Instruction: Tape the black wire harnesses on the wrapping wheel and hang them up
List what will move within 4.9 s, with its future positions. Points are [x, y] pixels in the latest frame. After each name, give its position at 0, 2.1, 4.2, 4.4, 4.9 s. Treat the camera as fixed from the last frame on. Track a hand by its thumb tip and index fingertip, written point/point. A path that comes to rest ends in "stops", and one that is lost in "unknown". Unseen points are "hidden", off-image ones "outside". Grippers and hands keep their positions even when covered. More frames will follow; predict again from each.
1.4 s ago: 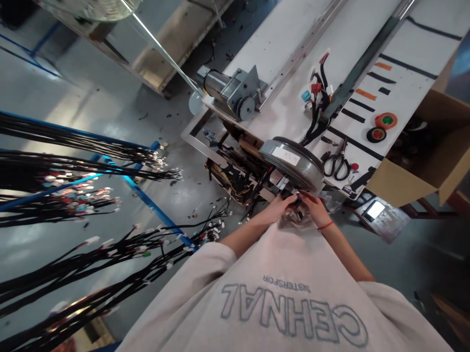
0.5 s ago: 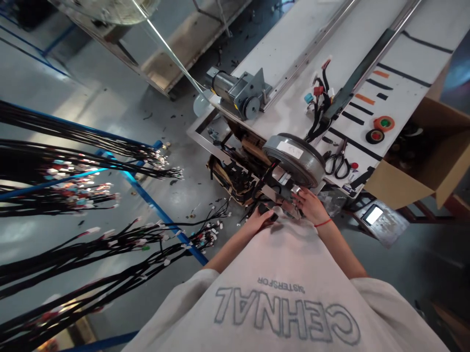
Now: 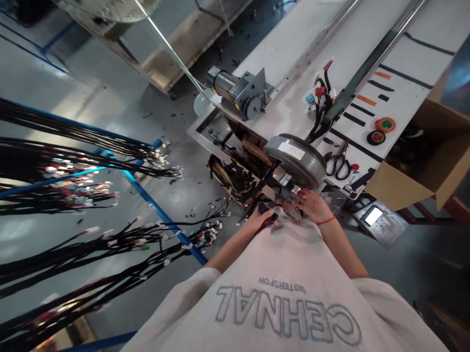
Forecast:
black wire harness: [281, 196] [281, 186] [283, 179] [278, 167] [278, 177]
right hand: [303, 197]/[303, 191] [284, 186]/[282, 183] [282, 181]/[285, 185] [289, 183]/[292, 192] [289, 184]/[293, 191]

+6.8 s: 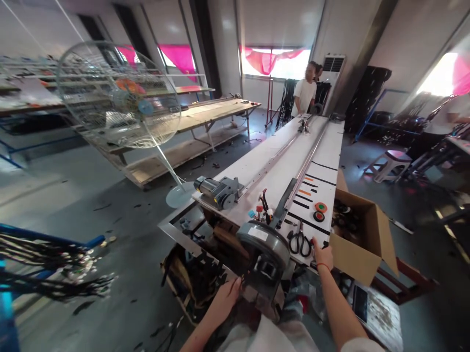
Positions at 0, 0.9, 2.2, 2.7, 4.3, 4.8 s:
black wire harness: [250, 270] [251, 270] [243, 277] [248, 274] [242, 269] [235, 294]
left hand: [242, 276]/[238, 294] [241, 284]/[241, 297] [237, 298]/[237, 314] [252, 290]/[241, 278] [237, 254]/[244, 266] [221, 326]/[219, 337]

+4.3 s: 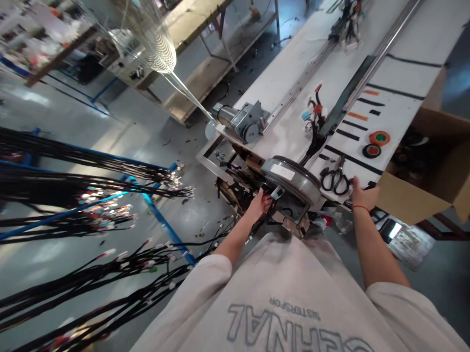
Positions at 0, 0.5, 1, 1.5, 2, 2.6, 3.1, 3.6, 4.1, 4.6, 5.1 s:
black wire harness: [270, 199] [265, 215] [271, 205] [260, 220] [268, 211] [275, 204] [274, 191] [279, 199] [264, 188] [265, 195] [272, 192]
black scissors: [336, 177] [336, 177] [336, 177] [336, 177] [336, 177] [336, 177] [336, 177] [339, 171] [321, 234] [339, 218] [334, 177]
left hand: [264, 187]/[272, 196] [254, 234]/[255, 238] [267, 218]/[267, 225] [251, 239]/[252, 238] [260, 227]/[261, 230] [268, 204]/[275, 213] [274, 193]/[275, 197] [283, 203]/[278, 200] [267, 186]/[261, 184] [267, 193]/[262, 206] [269, 193]/[277, 191]
right hand: [352, 178]/[369, 186] [353, 179]/[368, 186] [355, 179]/[369, 186] [355, 179]/[368, 186] [356, 180]/[368, 185] [354, 170]/[377, 163] [262, 153]/[278, 161] [311, 165]/[313, 175] [320, 230]/[305, 234] [332, 208]/[332, 230] [294, 233]/[294, 240]

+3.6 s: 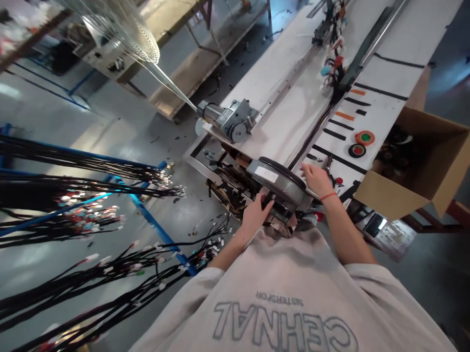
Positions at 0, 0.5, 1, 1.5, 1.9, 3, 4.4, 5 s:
black wire harness: [267, 198] [252, 188] [252, 196] [257, 194] [262, 198] [256, 203] [254, 198] [253, 195]
black scissors: [325, 171] [304, 235] [323, 217] [321, 177] stops
left hand: [271, 203]/[267, 199] [255, 186]/[250, 184] [255, 193]/[250, 206] [257, 193]/[265, 191] [262, 194]/[270, 195] [252, 215]/[252, 227] [250, 199]/[255, 204] [252, 200]/[259, 204]
right hand: [298, 165]/[301, 175] [301, 232]/[289, 234] [316, 208]/[316, 229] [280, 233]/[281, 240] [277, 212]/[277, 214] [359, 148]/[363, 145] [267, 196]/[265, 198] [268, 199]/[268, 198]

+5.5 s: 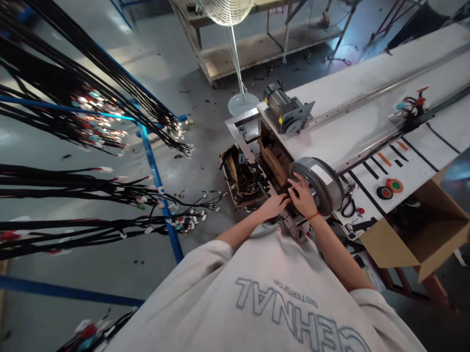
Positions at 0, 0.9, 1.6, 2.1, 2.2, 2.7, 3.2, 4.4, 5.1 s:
black wire harness: [289, 194] [283, 205] [280, 207] [285, 205] [287, 204] [293, 201] [291, 200] [286, 193] [280, 202]
left hand: [289, 199]/[289, 202] [268, 223]/[265, 226] [264, 224]/[261, 228] [272, 215]/[272, 218] [277, 212]/[276, 215] [287, 204]/[286, 212] [305, 297]/[308, 292] [285, 180]/[277, 175] [272, 217]/[268, 218]
right hand: [292, 190]/[288, 186] [358, 208]/[375, 218] stops

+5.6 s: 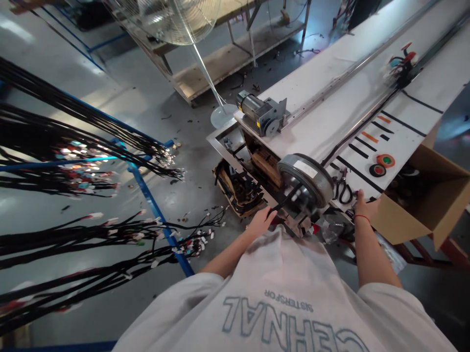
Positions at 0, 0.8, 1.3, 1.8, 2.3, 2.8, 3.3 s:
black wire harness: [281, 203] [277, 204] [275, 212] [275, 210] [285, 198] [277, 205] [278, 206]
left hand: [276, 211]/[273, 217] [278, 230]/[272, 229] [263, 230]/[262, 234] [267, 224]/[267, 230] [283, 205]/[282, 212] [264, 228]/[260, 229] [265, 217]/[264, 223]

